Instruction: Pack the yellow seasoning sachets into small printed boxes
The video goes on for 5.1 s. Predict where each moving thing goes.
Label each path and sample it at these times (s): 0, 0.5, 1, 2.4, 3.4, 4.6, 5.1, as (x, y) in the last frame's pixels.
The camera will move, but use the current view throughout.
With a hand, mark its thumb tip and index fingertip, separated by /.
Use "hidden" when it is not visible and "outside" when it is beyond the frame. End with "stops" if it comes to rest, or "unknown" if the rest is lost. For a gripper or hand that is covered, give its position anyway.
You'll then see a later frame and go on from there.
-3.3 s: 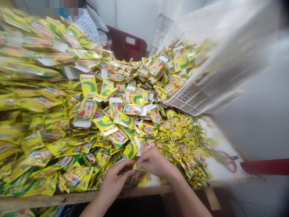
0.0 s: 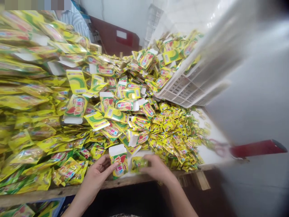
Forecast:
small yellow-green printed box: (119, 162) (119, 162) (119, 163) (112, 168) (117, 167) (117, 168) (97, 175)
bunch of yellow seasoning sachets: (139, 163) (139, 161) (136, 164) (118, 163) hidden hidden hidden
left hand: (117, 162)/(117, 155) (119, 164)/(118, 155) (119, 164)/(120, 156) (120, 170)/(124, 161) (118, 164)/(122, 157) (118, 168)/(122, 162) (104, 171)/(107, 160)
right hand: (140, 168)/(139, 164) (145, 162)/(142, 155) (140, 162)/(134, 156) (122, 167)/(120, 166) (127, 161)/(122, 159) (124, 166)/(125, 163) (122, 158)/(117, 159)

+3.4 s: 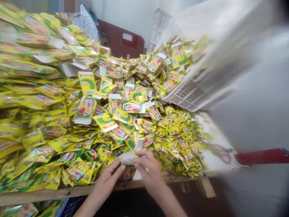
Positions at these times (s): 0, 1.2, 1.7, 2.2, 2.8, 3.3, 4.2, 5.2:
small yellow-green printed box: (128, 169) (128, 170) (112, 175) hidden hidden hidden hidden hidden
bunch of yellow and green seasoning sachets: hidden hidden hidden (109, 171) (144, 161) (147, 163) (134, 164) (156, 165)
left hand: (126, 166)/(130, 159) (126, 170)/(130, 164) (113, 172)/(116, 161) unknown
right hand: (135, 163)/(130, 161) (132, 168)/(133, 165) (130, 160)/(126, 161) (110, 174)/(112, 158) (151, 160)/(150, 149) (149, 166)/(149, 169) (138, 167)/(137, 164) (157, 166)/(156, 166)

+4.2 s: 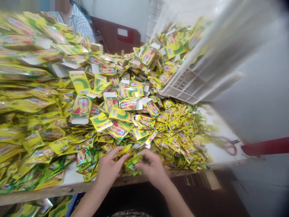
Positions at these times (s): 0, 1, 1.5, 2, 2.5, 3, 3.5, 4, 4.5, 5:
small yellow-green printed box: hidden hidden (132, 160) (121, 166) (117, 166) (119, 168) (113, 169) (116, 169) hidden hidden
bunch of yellow and green seasoning sachets: (133, 162) (154, 161) (153, 154) (125, 163) hidden hidden hidden hidden hidden hidden
bunch of yellow seasoning sachets: hidden hidden hidden hidden hidden hidden hidden hidden (135, 161) (142, 161)
left hand: (128, 154)/(126, 150) (143, 153)/(141, 144) (127, 162)/(127, 155) (123, 169)/(124, 159) (120, 169)/(122, 164) (115, 167)/(119, 160) (112, 167)/(114, 159) (113, 172)/(116, 167) unknown
right hand: (136, 164)/(135, 161) (155, 162)/(155, 162) (152, 159)/(151, 155) (132, 167)/(123, 161) (119, 161)/(118, 160) (129, 163)/(126, 160) (119, 163)/(118, 160) (121, 170)/(118, 165) (143, 156)/(143, 152) (146, 158)/(149, 155)

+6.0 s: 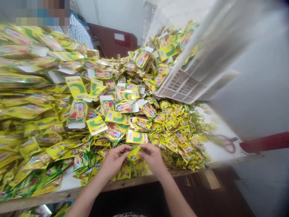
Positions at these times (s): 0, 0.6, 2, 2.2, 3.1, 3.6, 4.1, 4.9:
small yellow-green printed box: (137, 137) (137, 137) (124, 164) (123, 166) (119, 166) (120, 163) (120, 164) (119, 168)
bunch of yellow seasoning sachets: (135, 154) (147, 138) (127, 154) (125, 156) hidden hidden hidden hidden
left hand: (130, 152)/(133, 149) (129, 151)/(131, 148) (127, 167)/(127, 157) (126, 168)/(126, 156) (124, 167)/(125, 157) (117, 160)/(120, 150) (117, 157)/(118, 152) (116, 164)/(117, 161)
right hand: (138, 153)/(137, 148) (146, 140)/(148, 143) (131, 153)/(126, 152) (128, 155)/(125, 158) (122, 163)/(121, 159) (122, 156)/(122, 157) (122, 158)/(119, 155) (122, 164)/(119, 159)

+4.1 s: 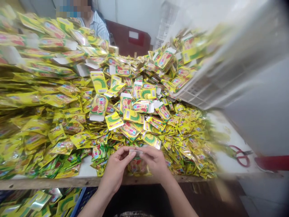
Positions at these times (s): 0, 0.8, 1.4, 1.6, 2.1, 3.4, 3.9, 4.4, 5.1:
small yellow-green printed box: (137, 160) (135, 164) (133, 164) (135, 165) (134, 166) hidden hidden hidden hidden
bunch of yellow seasoning sachets: hidden hidden hidden hidden hidden hidden hidden (118, 163) (139, 156)
left hand: (135, 153)/(136, 149) (133, 159)/(134, 157) (132, 161)/(135, 156) (132, 164)/(135, 159) (133, 165)/(136, 156) unknown
right hand: (141, 155)/(137, 151) (140, 161)/(138, 155) (136, 164)/(135, 159) (139, 163)/(136, 159) (141, 161)/(139, 162) (127, 158)/(114, 146) (122, 157)/(118, 150) (119, 165)/(120, 162) (140, 162)/(143, 153)

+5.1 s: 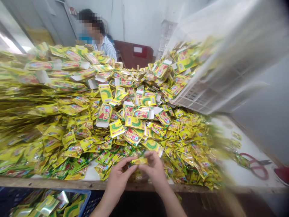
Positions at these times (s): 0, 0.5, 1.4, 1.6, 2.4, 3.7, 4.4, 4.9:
small yellow-green printed box: (116, 128) (117, 131) (140, 166) (140, 168) (138, 168) (138, 168) (139, 168) hidden
left hand: (137, 165)/(138, 159) (108, 145)/(110, 134) (143, 169)/(144, 163) (144, 172)/(146, 164) (140, 170)/(142, 159) (138, 160)/(142, 158) (139, 167)/(143, 162) unknown

